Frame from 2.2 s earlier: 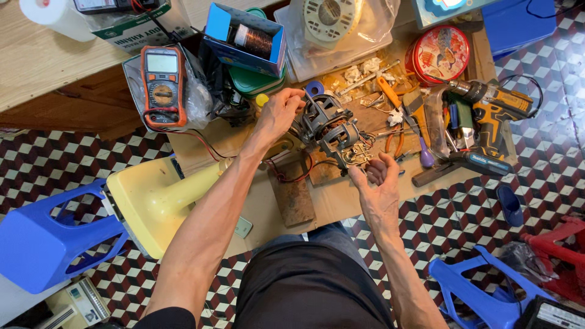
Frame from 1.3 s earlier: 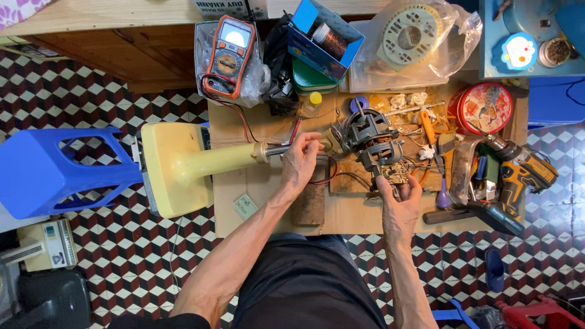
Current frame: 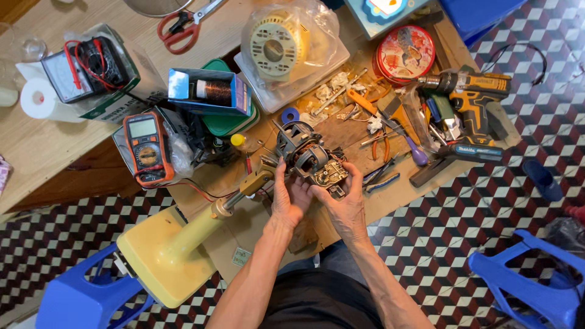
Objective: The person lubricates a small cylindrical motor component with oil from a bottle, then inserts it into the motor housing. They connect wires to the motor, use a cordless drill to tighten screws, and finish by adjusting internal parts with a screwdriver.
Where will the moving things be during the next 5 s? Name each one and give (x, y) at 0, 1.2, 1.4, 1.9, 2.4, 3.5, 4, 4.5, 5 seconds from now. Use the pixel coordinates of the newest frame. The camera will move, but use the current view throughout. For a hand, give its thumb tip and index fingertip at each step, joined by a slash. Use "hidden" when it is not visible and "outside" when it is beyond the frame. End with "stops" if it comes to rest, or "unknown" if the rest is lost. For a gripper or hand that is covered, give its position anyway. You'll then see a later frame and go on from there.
grey metal fan motor: (306, 154) (304, 157) (304, 156) (302, 151) (302, 150) (301, 146) (298, 156) (294, 163) (294, 163)
left hand: (282, 163)/(295, 159) (286, 166)/(306, 167) (286, 166)/(305, 167) (282, 164)/(302, 165) (281, 163)/(300, 163) (275, 164)/(295, 164) (263, 214)/(280, 210) (265, 233)/(279, 224) (270, 240)/(282, 229)
right hand: (315, 189)/(341, 163) (324, 183)/(345, 165) (323, 180)/(341, 164) (313, 177)/(335, 159) (315, 175)/(333, 162) (310, 174)/(328, 162) (338, 175)/(328, 173) (339, 194)/(330, 186) (346, 222)/(333, 214)

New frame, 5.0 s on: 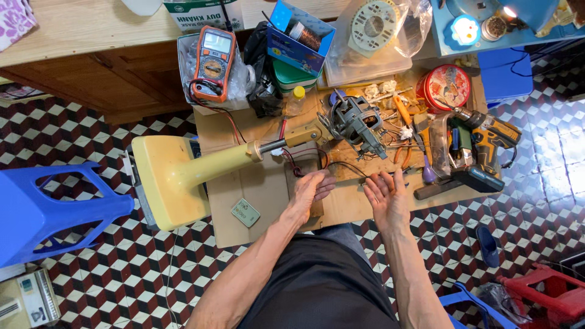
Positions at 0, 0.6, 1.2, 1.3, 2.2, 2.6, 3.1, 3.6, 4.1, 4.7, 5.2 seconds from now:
grey metal fan motor: (356, 121) (356, 121) (360, 129) (360, 129) (361, 133) (363, 131) (387, 125) (399, 116) (402, 112) stops
left hand: (320, 174)/(327, 172) (332, 182)/(336, 180) (352, 133)/(349, 122) (356, 134)/(354, 119) (364, 130)/(361, 123) (368, 131)/(365, 123) (399, 123)/(392, 117) (409, 112)/(400, 107) (407, 110)/(398, 105) (409, 105)/(401, 103) (404, 105)/(396, 103)
right hand: (402, 173)/(380, 172) (402, 187)/(380, 183) (401, 197)/(380, 192) (403, 200)/(382, 195) (404, 200)/(382, 195) (418, 196)/(396, 191) (440, 125)/(431, 119) (445, 106)/(430, 102) (444, 105)/(430, 101) (439, 102)/(428, 98) (436, 104)/(426, 102)

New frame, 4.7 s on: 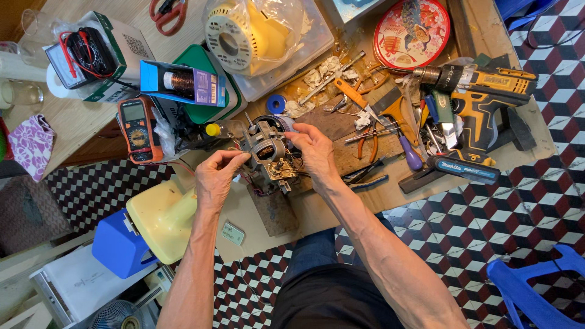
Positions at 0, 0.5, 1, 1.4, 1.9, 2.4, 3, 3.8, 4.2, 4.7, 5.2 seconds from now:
grey metal fan motor: (268, 146) (265, 146) (264, 146) (260, 144) (257, 145) (262, 148) (266, 148) (259, 152) (242, 155) stops
left hand: (244, 157)/(242, 153) (239, 160)/(237, 154) (233, 161)/(233, 156) (226, 165)/(223, 157) (221, 166)/(218, 159) (228, 170)/(225, 162) (237, 170)/(233, 161) (204, 183)/(204, 173) (225, 194)/(224, 186) (234, 169)/(233, 165) (231, 206)/(233, 204)
right hand: (290, 133)/(291, 121) (287, 138)/(288, 128) (281, 141)/(285, 131) (267, 143)/(264, 132) (258, 142)/(256, 135) (274, 166)/(280, 159) (289, 156)/(293, 158) (304, 178)/(308, 159) (298, 241)/(295, 245) (297, 275)/(294, 270) (349, 230)/(371, 213)

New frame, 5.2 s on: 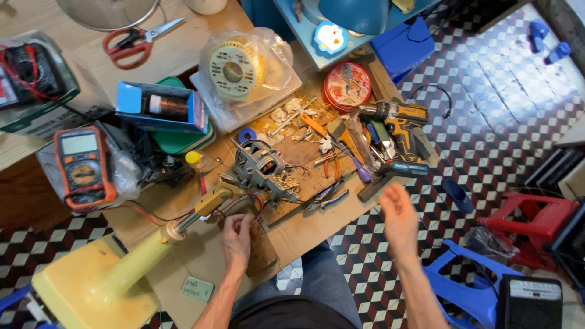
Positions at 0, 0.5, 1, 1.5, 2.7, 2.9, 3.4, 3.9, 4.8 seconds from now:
yellow and black cordless drill: (402, 116) (403, 106) (462, 152) (402, 225) (339, 220) (337, 219) (343, 220) stops
left hand: (248, 217)/(245, 217) (310, 202)/(309, 195) (321, 161)/(323, 157) (273, 188)/(280, 185) (266, 176)/(260, 164) (264, 171)/(254, 159) stops
right hand: (385, 199)/(393, 185) (398, 122)/(409, 125) (461, 173)/(440, 151) (382, 261)/(376, 233) (343, 242)/(344, 219) (340, 238)/(341, 228) (343, 234)/(341, 223) stops

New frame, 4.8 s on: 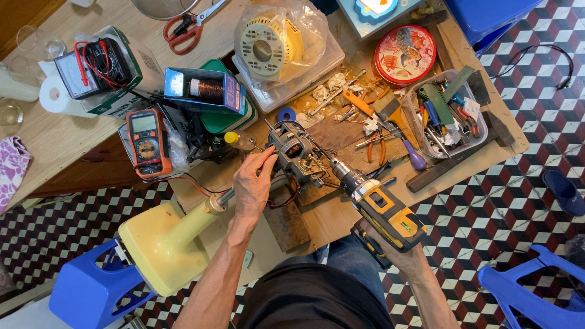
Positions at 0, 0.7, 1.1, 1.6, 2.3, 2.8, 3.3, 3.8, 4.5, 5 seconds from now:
yellow and black cordless drill: (386, 210) (386, 211) (385, 212) (385, 210) (383, 206) (386, 203) (386, 201) (387, 200) (388, 199) (408, 260)
left hand: (275, 158)/(271, 148) (274, 159)/(272, 147) (274, 160)/(271, 149) (272, 159)/(270, 148) (273, 160)/(271, 148) (274, 160)/(271, 149) (273, 160)/(270, 149) (273, 159)/(269, 150) (272, 157)/(268, 146) (261, 197)/(260, 190)
right hand: (366, 231)/(364, 222) (364, 231)/(361, 224) (364, 232)/(362, 223) (365, 230)/(363, 221) (360, 222)/(359, 208) (363, 217)/(362, 203) (360, 215)/(360, 200) (359, 213)/(359, 202) (367, 218)/(367, 206) (384, 276)/(391, 268)

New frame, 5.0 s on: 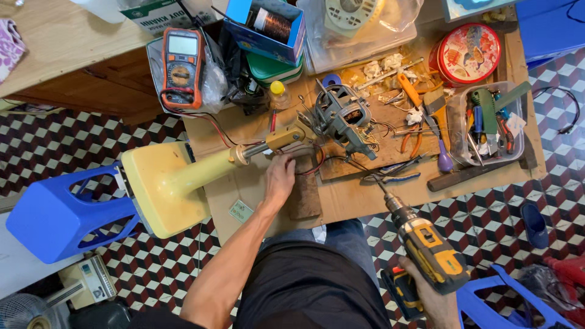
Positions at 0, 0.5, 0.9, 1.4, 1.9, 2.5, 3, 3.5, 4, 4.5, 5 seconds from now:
yellow and black cordless drill: (431, 251) (389, 275) (393, 274) (403, 270) (421, 303) (445, 287) (432, 258) (424, 262) (411, 268) (423, 254) (396, 222)
left hand: (292, 161)/(292, 154) (296, 135)/(295, 137) (298, 137)/(294, 135) (332, 176)/(330, 174) (376, 150)/(373, 151) (332, 183)/(336, 176) (324, 159)/(333, 162) (325, 159)/(333, 163) (326, 166)/(330, 169) (335, 147)/(340, 150) (329, 124)/(339, 124)
right hand: (404, 262)/(410, 256) (359, 274)/(364, 266) (366, 270)/(370, 264) (379, 276)/(382, 273) (409, 298)/(405, 289) (411, 289)/(415, 276) (390, 265)/(392, 246) (385, 270)/(388, 259) (377, 276)/(379, 269) (388, 261)/(392, 244) (366, 232)/(369, 222)

